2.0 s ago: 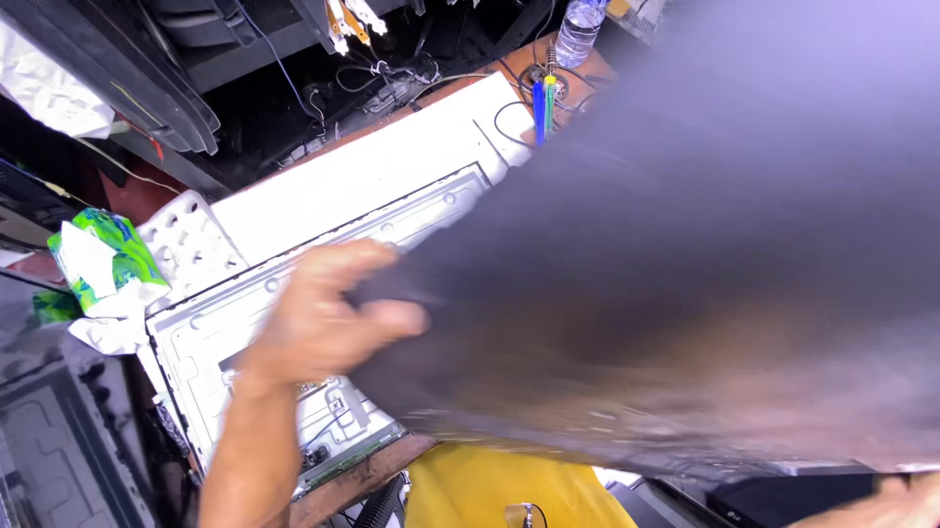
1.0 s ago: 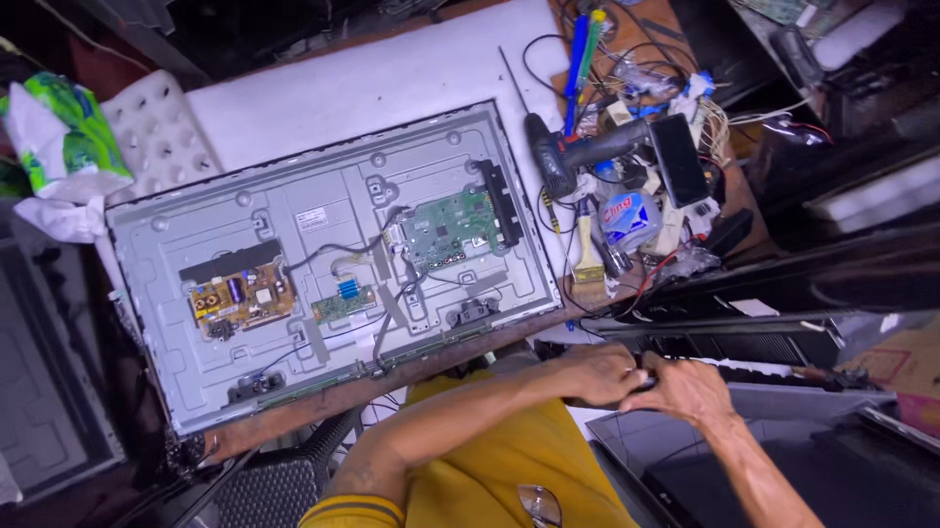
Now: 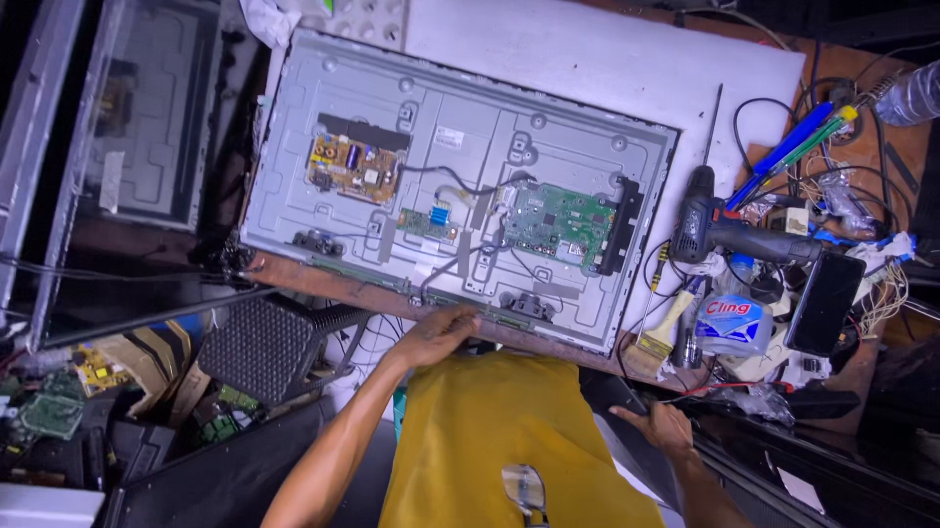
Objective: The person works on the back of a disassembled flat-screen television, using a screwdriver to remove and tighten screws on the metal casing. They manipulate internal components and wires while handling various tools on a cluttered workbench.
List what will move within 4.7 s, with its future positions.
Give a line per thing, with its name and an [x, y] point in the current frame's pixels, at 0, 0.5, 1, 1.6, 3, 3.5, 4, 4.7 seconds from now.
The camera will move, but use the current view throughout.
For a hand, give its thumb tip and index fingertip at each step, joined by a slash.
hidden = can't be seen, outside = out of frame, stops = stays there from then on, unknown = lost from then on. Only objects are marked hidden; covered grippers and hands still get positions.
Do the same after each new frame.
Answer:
left hand: [478, 320]/[478, 313] [483, 319]/[482, 313] [446, 314]/[441, 314] [429, 312]/[409, 310] [443, 240]/[432, 248] [467, 204]/[460, 182] [463, 196]/[461, 180] [481, 182]/[469, 177]
right hand: [611, 408]/[644, 411] [622, 382]/[649, 378] [626, 388]/[651, 377] [572, 355]/[588, 350] [477, 229]/[481, 200] [511, 248]/[518, 240] [576, 252]/[583, 244] [591, 260]/[597, 252]

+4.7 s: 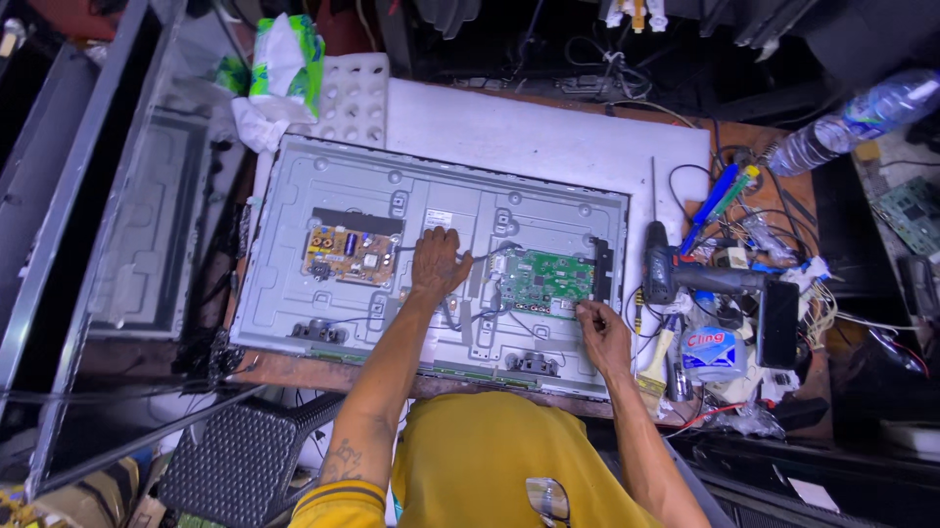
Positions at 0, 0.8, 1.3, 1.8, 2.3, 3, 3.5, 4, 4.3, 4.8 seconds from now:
yellow and black screwdriver: [637, 311] [637, 311] [631, 307] [684, 303] [679, 296] [644, 297] [622, 313] [667, 318] [659, 315] [659, 312]
left hand: [466, 254]/[454, 250] [546, 270]/[547, 252] [577, 295]/[589, 284] [607, 311]/[623, 300] [606, 310]/[618, 304] [614, 308]/[606, 309] [620, 313]/[629, 307] [676, 320]/[684, 319] [672, 317]/[676, 318] [672, 316]/[675, 318]
right hand: [578, 310]/[580, 303] [629, 338]/[631, 333] [624, 316]/[632, 314] [669, 316]/[685, 295] [668, 300]/[672, 290] [658, 306]/[660, 291] [748, 324]/[793, 319] stops

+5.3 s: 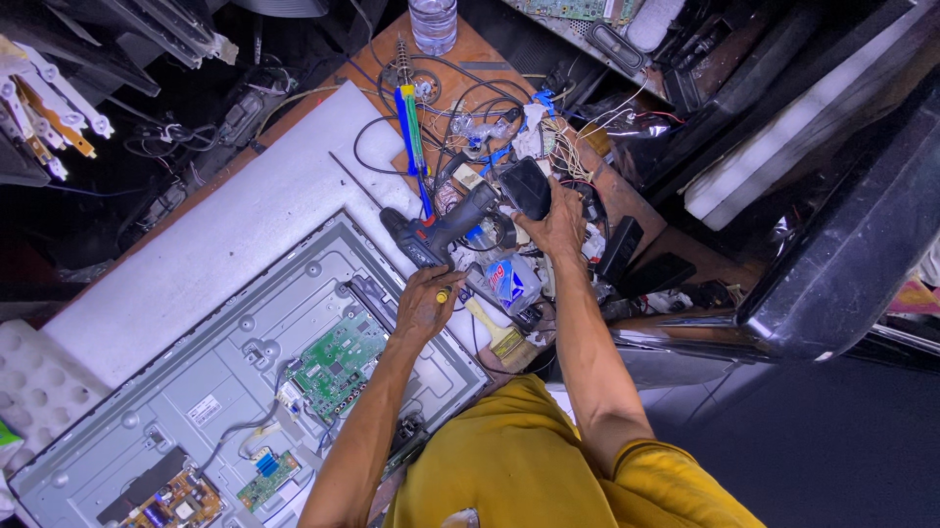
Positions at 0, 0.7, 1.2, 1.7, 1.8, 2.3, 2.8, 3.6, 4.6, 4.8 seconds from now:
yellow and black screwdriver: [442, 296] [334, 218] [296, 238] [326, 212] [316, 216] [424, 207] [448, 191] [372, 261] [389, 302] [403, 315]
black smartphone: [527, 191] [431, 239] [405, 275] [429, 267] [431, 277] [461, 294] [520, 212] [548, 207] [540, 216] [540, 216]
left hand: [457, 285]/[463, 278] [389, 262]/[409, 270] [359, 270]/[375, 274] [374, 248]/[395, 253] [371, 251]/[388, 255] [426, 264]/[438, 278] [451, 248]/[470, 250] [377, 310]/[401, 306] [400, 365]/[398, 347] [400, 369]/[401, 348]
right hand: [515, 218]/[551, 177] [423, 272]/[455, 221] [416, 296]/[420, 252] [447, 265]/[441, 237] [452, 292]/[442, 243] [447, 274]/[446, 243] [517, 195]/[530, 180] [546, 184]/[564, 172] [397, 311]/[377, 276] [401, 324]/[386, 305]

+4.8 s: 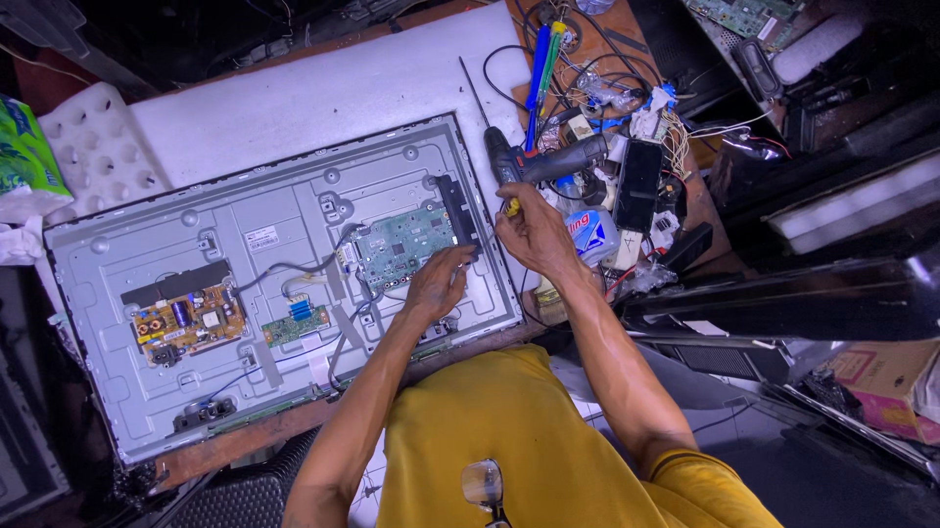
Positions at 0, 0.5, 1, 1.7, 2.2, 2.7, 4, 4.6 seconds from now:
yellow and black screwdriver: [510, 210] [521, 230] [508, 223] [502, 224] [506, 224] [500, 217] stops
left hand: [463, 271]/[473, 251] [484, 261]/[500, 228] [484, 261]/[499, 226] [492, 236]/[486, 229] [502, 225]/[491, 229] [500, 219]/[489, 224] [498, 223]/[487, 229] [497, 228]/[492, 225]
right hand: [503, 218]/[499, 194] [521, 233]/[520, 228] [510, 224]/[510, 220] [508, 224]/[505, 218] [508, 219]/[517, 217] [497, 212]/[527, 206] [506, 225]/[499, 212] [504, 227]/[487, 200]

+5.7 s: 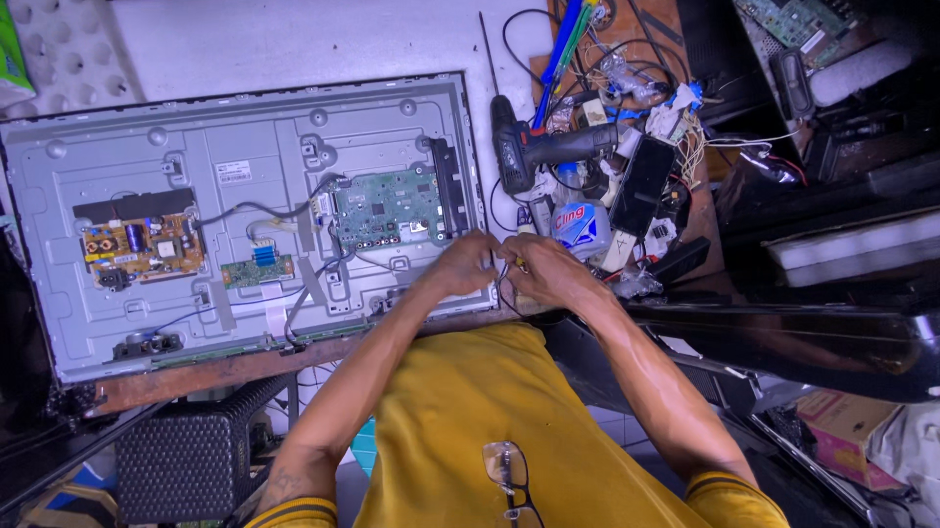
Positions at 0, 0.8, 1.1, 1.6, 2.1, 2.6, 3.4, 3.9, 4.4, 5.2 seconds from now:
yellow and black screwdriver: [515, 263] [504, 283] [502, 282] hidden hidden hidden hidden hidden hidden [535, 130]
left hand: [494, 272]/[502, 254] [488, 293]/[500, 290] [489, 293]/[505, 289] [493, 299]/[499, 285] [497, 293]/[493, 286] [502, 288]/[500, 282] [502, 296]/[496, 288] [510, 289]/[499, 280] [500, 300]/[493, 284] [482, 230]/[483, 222]
right hand: [509, 270]/[510, 265] [510, 282]/[505, 278] [509, 283]/[502, 278] [504, 295]/[498, 293] [514, 305]/[512, 309] [509, 305]/[513, 311] [522, 292]/[520, 292] [504, 303]/[492, 291] [499, 311]/[490, 286] [518, 138]/[520, 119]

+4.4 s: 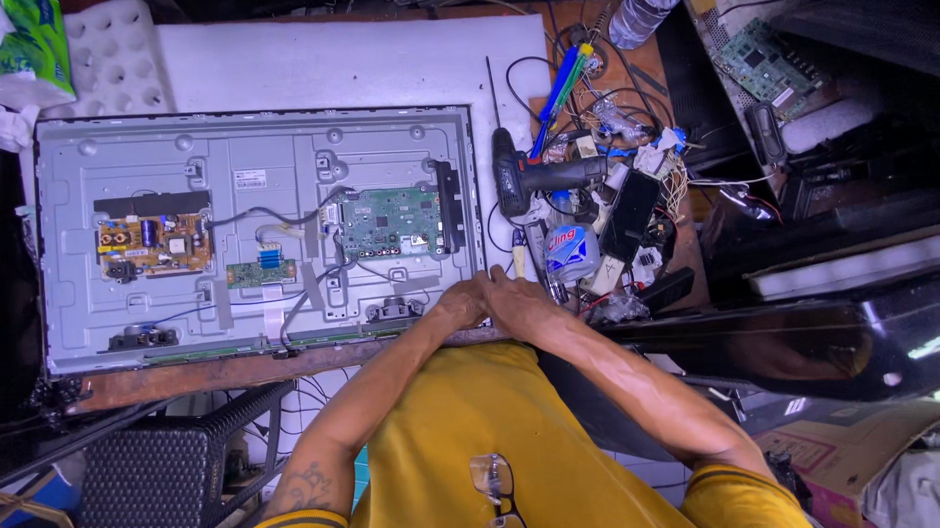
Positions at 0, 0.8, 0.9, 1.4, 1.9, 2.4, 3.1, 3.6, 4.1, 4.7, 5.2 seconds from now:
yellow and black screwdriver: hidden [533, 140] [517, 113] [497, 105] [489, 106] [484, 115] [482, 110] [483, 108] [478, 59] [468, 67] [466, 69]
left hand: [495, 317]/[488, 302] [481, 241]/[483, 234] [473, 188]/[470, 193] [458, 163]/[472, 144] [461, 163]/[471, 144] [465, 163]/[467, 157] [467, 159]/[464, 154] [467, 158]/[463, 155] [439, 88]/[439, 99] [447, 125]/[455, 108] [448, 129]/[455, 113]
right hand: [494, 312]/[486, 288] [519, 145]/[521, 130] [503, 115]/[503, 102] [492, 105]/[491, 99] [484, 108]/[485, 106] [484, 113]/[492, 112] [499, 111]/[499, 108] [490, 108]/[486, 104] [480, 59]/[482, 59] [472, 69]/[475, 73] [464, 69]/[470, 72]

